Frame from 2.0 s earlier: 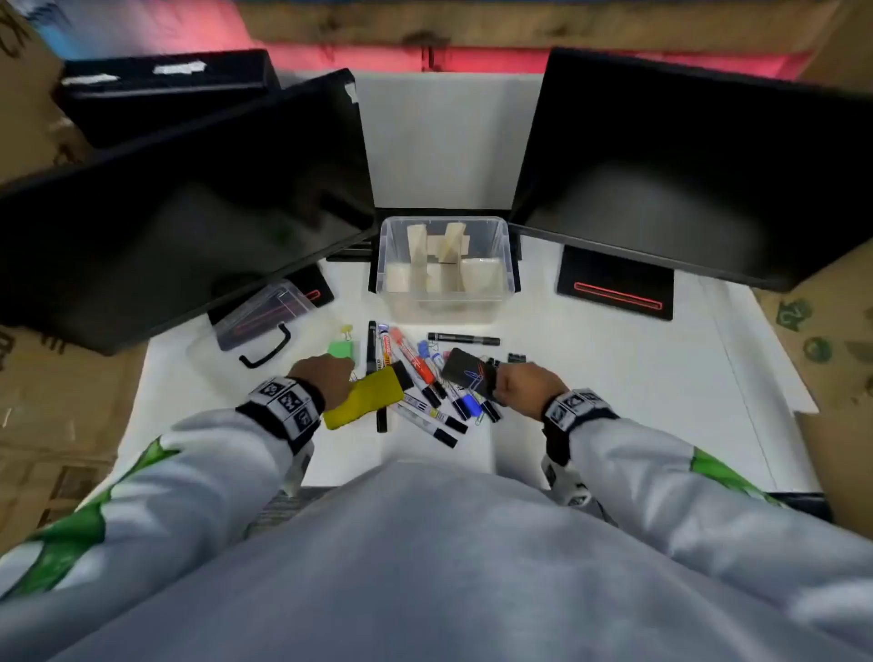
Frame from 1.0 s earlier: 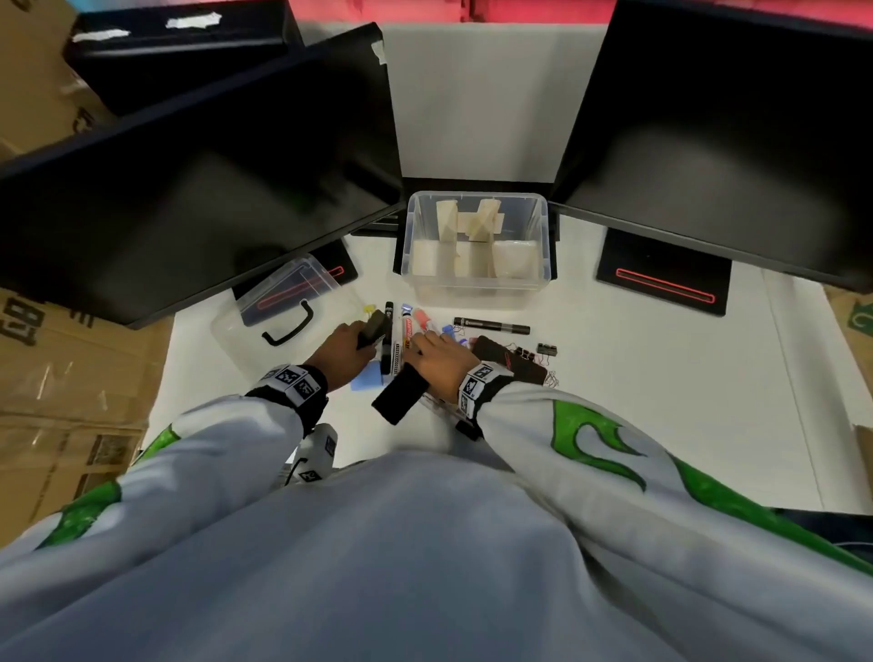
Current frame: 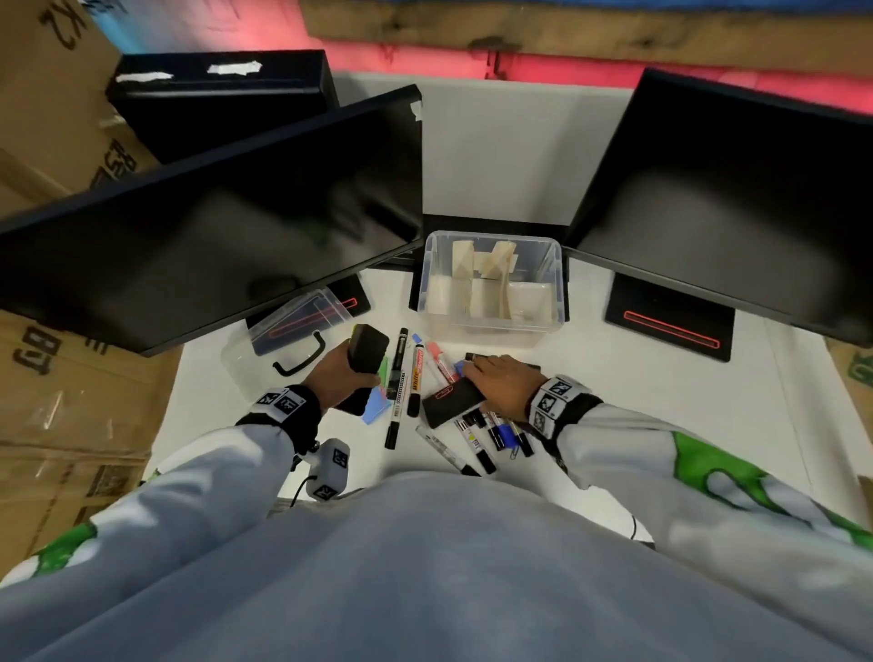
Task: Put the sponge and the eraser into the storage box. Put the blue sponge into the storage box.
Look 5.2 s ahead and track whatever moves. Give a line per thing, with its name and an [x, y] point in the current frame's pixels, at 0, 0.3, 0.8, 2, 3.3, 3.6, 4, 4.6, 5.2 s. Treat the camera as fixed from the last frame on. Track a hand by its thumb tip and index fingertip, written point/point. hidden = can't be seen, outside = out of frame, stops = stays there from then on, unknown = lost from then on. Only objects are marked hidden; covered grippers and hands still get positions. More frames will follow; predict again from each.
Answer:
yellow and black sponge: [367, 348] [381, 360] [439, 293] hidden hidden hidden hidden hidden hidden
orange and purple eraser: [453, 401] [480, 385] [506, 301] [487, 266] [493, 294] [493, 294] [493, 294] [493, 294] hidden
blue and black sponge: [523, 403] [523, 403] [523, 403] [523, 403] [520, 379] [531, 365] [525, 378] [519, 267] [482, 298]
left hand: [381, 384]/[374, 359] [390, 350]/[389, 341] [456, 273]/[440, 244] [431, 284]/[428, 252] [495, 364]/[510, 346] [520, 375]/[515, 371] [481, 386]/[498, 362] [460, 338]/[456, 350] [429, 297]/[419, 304]
right hand: [475, 400]/[461, 364] [486, 384]/[485, 392] [505, 313]/[497, 293] [496, 259]/[491, 241] [532, 415]/[528, 371] [542, 364]/[539, 378] [549, 354]/[545, 371] [541, 251]/[534, 247] [494, 287]/[492, 270]

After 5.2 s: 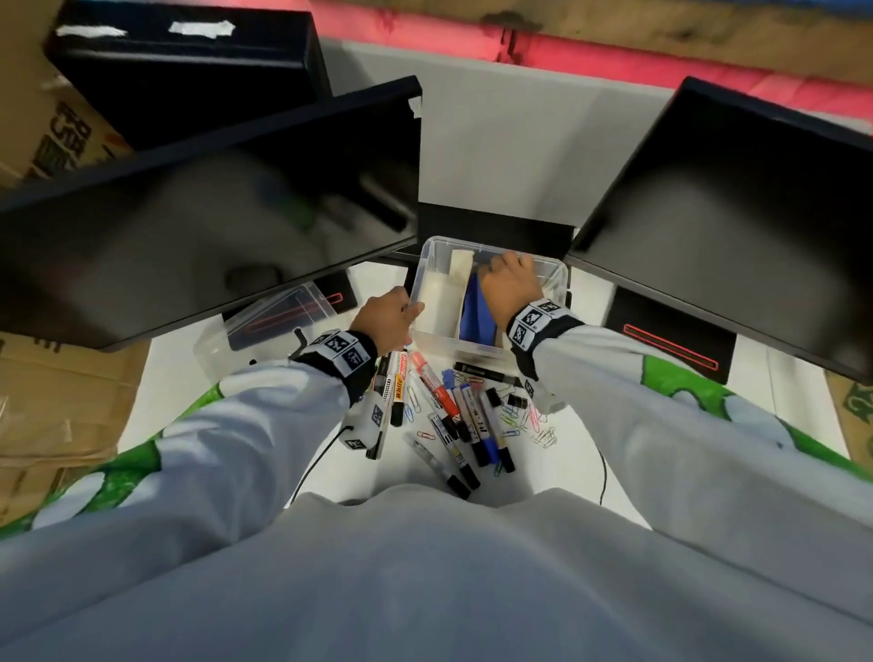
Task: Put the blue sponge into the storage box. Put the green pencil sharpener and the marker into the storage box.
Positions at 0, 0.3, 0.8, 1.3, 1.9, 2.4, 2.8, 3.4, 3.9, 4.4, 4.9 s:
green pencil sharpener: [368, 382] [368, 382] [362, 370] [357, 370] [457, 318] [487, 322] [486, 327] stops
blue pencil sharpener: [359, 414] [359, 414] [365, 401] [356, 396] [456, 351] [491, 350] [437, 270] [505, 285] [498, 292] [493, 289] [502, 284]
bunch of blue and white markers: [484, 424] [484, 424] [468, 414] [472, 402] [515, 374] [516, 281] [469, 307] [542, 312] [550, 304] [538, 309] [537, 306]
left hand: [421, 307]/[409, 311] [399, 319]/[380, 312] [357, 420]/[369, 362] [363, 402]/[359, 356] [462, 362]/[461, 298] [491, 364]/[503, 299] [440, 268]/[433, 258] [492, 304]/[502, 278] [501, 341]/[488, 313] [487, 334]/[480, 316] [484, 310]/[473, 285]
right hand: [491, 297]/[490, 277] [479, 315]/[475, 288] [470, 445]/[491, 401] [471, 432]/[492, 401] [506, 399]/[515, 390] [494, 305]/[499, 309] [484, 319]/[488, 298] [538, 330]/[551, 327] [547, 325]/[551, 316] [538, 329]/[545, 322] [540, 327]/[553, 316]

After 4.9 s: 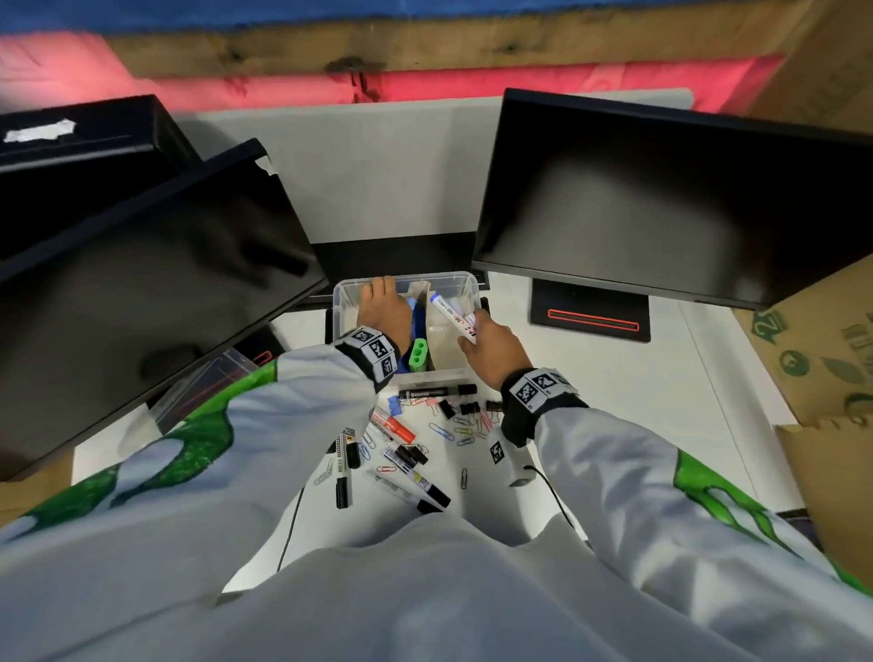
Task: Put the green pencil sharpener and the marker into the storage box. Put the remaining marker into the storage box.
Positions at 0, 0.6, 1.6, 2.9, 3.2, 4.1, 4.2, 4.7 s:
bunch of blue and white markers: [454, 317] [410, 304] [350, 348] stops
red marker: [393, 426] [393, 426] [393, 426] [393, 426] [393, 426] [367, 407] [370, 404] [355, 338]
black-capped white marker: [342, 476] [342, 476] [342, 476] [342, 476] [342, 476] [326, 439] [317, 406] [345, 376]
left hand: [407, 333]/[391, 311] [356, 300]/[350, 287] [335, 363]/[347, 326] [338, 362]/[345, 324] [319, 350]/[316, 336] [334, 450]/[323, 437] [323, 430]/[315, 422] [331, 333]/[326, 318]
right hand: [460, 336]/[471, 322] [418, 333]/[417, 316] [400, 346]/[393, 341] [398, 354]/[398, 332] [371, 359]/[372, 355] [381, 429]/[382, 414] [379, 428]/[379, 413] [368, 332]/[367, 322]

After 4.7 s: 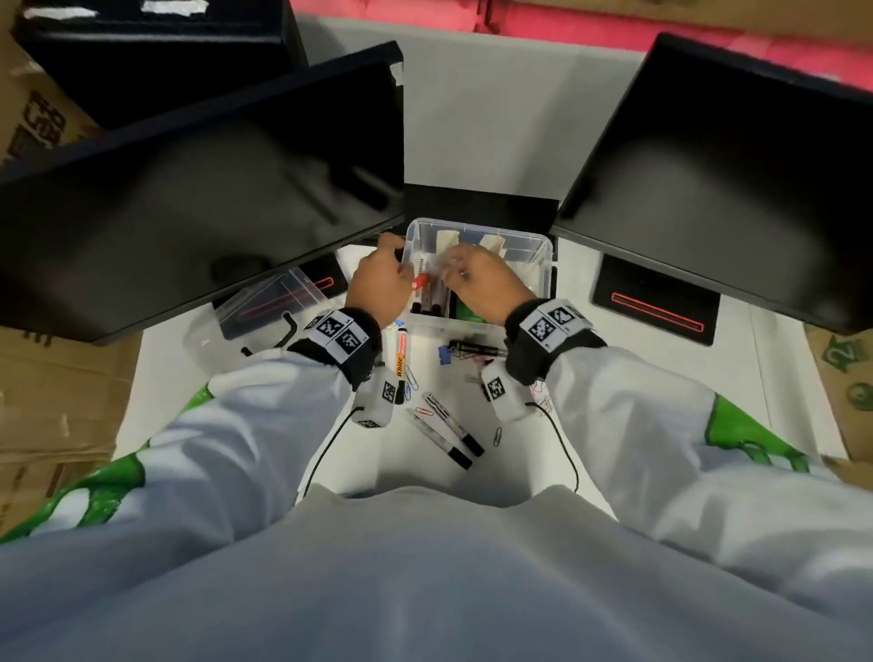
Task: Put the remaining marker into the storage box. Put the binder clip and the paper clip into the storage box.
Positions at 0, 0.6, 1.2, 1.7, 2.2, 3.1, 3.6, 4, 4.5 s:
black-capped white marker: [408, 312] [441, 288] [441, 288] [441, 288] hidden hidden hidden hidden hidden
pair of black and orange-label markers: [400, 355] [389, 335] [389, 331] [368, 325] [417, 252] [426, 277] stops
bunch of black and white markers: [446, 431] [446, 431] [446, 429] [440, 409] [454, 246] [439, 279] stops
black binder clip: hidden hidden hidden [494, 376] [493, 375] [491, 373] [492, 375] [485, 373] [514, 325]
left hand: [407, 266]/[404, 251] [407, 357]/[376, 325] [396, 362]/[375, 337] [376, 339]/[365, 332] [420, 264]/[417, 267] [395, 365]/[409, 335] [390, 359]/[407, 333] [400, 343]/[401, 335] [434, 358]/[428, 352]
right hand: [446, 270]/[444, 262] [484, 373]/[474, 337] [437, 398]/[437, 370] [449, 413]/[445, 391] [433, 261]/[448, 257] [485, 414]/[475, 378] [508, 370]/[510, 363] [488, 382]/[488, 362] [508, 333]/[512, 323]

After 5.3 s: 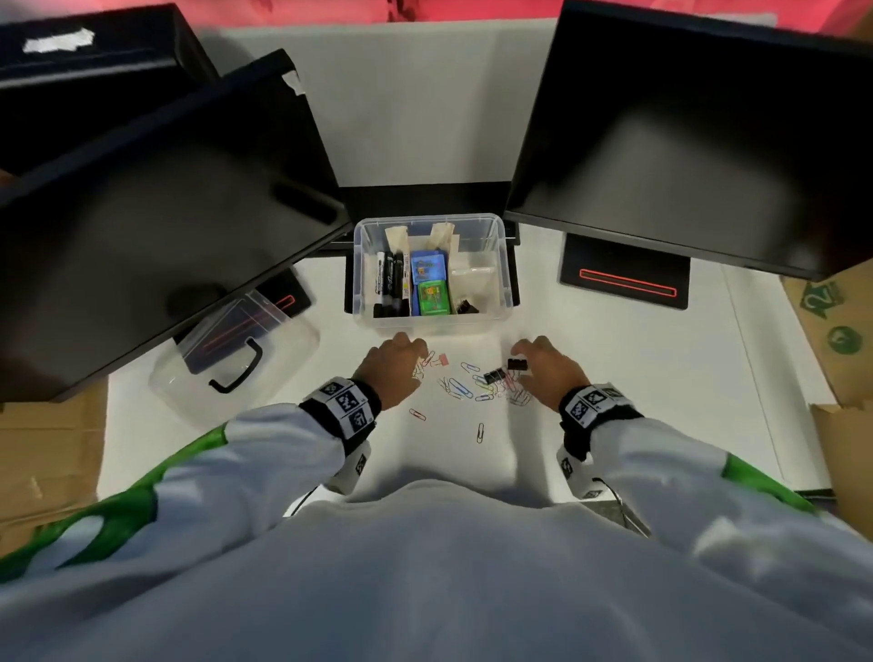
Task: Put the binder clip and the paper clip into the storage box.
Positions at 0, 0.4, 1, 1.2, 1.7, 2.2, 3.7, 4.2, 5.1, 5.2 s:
bunch of black binder clips: [517, 364] [527, 357] [490, 377] [492, 376] [522, 338] [467, 304] stops
bunch of colored binder clips: [407, 372] [409, 373] [424, 365] [430, 362] [444, 354] hidden hidden hidden hidden hidden
bunch of colored paper clips: [472, 388] [472, 388] [472, 388] [472, 388] [472, 388] [472, 388] [436, 393] [431, 400] [463, 269] [464, 240]
left hand: [416, 380]/[420, 359] [408, 379]/[405, 367] [441, 373]/[437, 364] [442, 364]/[441, 351] [463, 361]/[455, 358] [469, 311]/[466, 274] [413, 428]/[397, 374] [423, 406]/[425, 383] [443, 284]/[446, 281] [445, 255]/[451, 249]
right hand: [524, 376]/[516, 355] [530, 360]/[532, 352] [492, 387]/[491, 364] [498, 380]/[496, 367] [513, 358]/[506, 347] [498, 293]/[490, 264] [449, 409]/[452, 365] [442, 397]/[437, 384] [479, 268]/[482, 270] [483, 243]/[484, 245]

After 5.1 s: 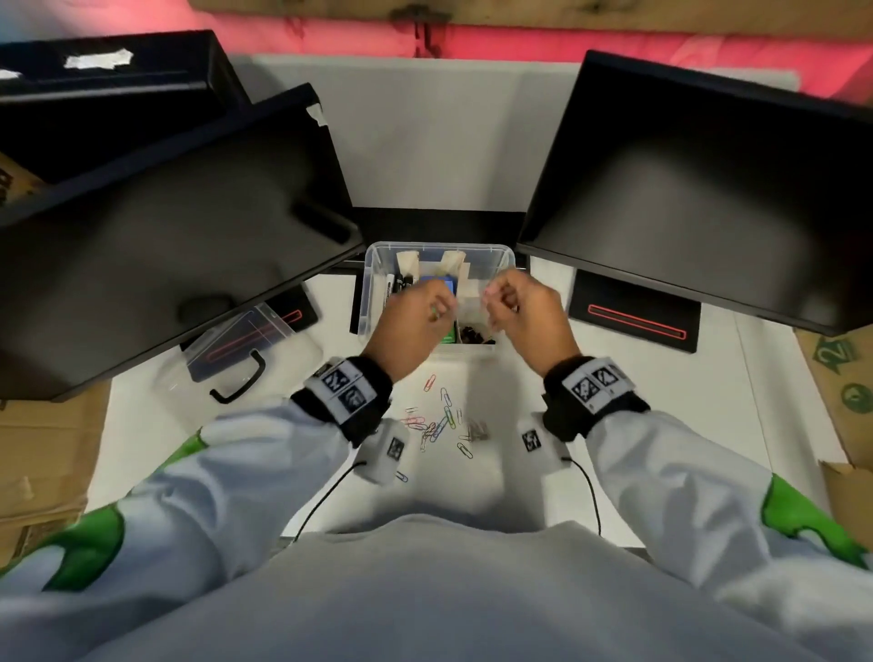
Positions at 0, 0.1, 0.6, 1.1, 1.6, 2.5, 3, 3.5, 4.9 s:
bunch of colored paper clips: [471, 303] [474, 273] [445, 425] [438, 412] [434, 404] [483, 272] [451, 415] [436, 411] [484, 286]
left hand: [450, 315]/[452, 313] [454, 285]/[460, 281] [439, 409]/[432, 390] [428, 429]/[419, 373] [422, 410]/[420, 401] [472, 284]/[468, 280] [446, 352]/[448, 348] [404, 430]/[407, 426] [471, 296]/[469, 294]
right hand: [486, 302]/[489, 304] [493, 277]/[493, 279] [474, 382]/[475, 376] [454, 418]/[455, 391] [448, 410]/[446, 400] [499, 278]/[496, 280] [466, 359]/[460, 355] [457, 421]/[456, 401] [500, 273]/[496, 272]

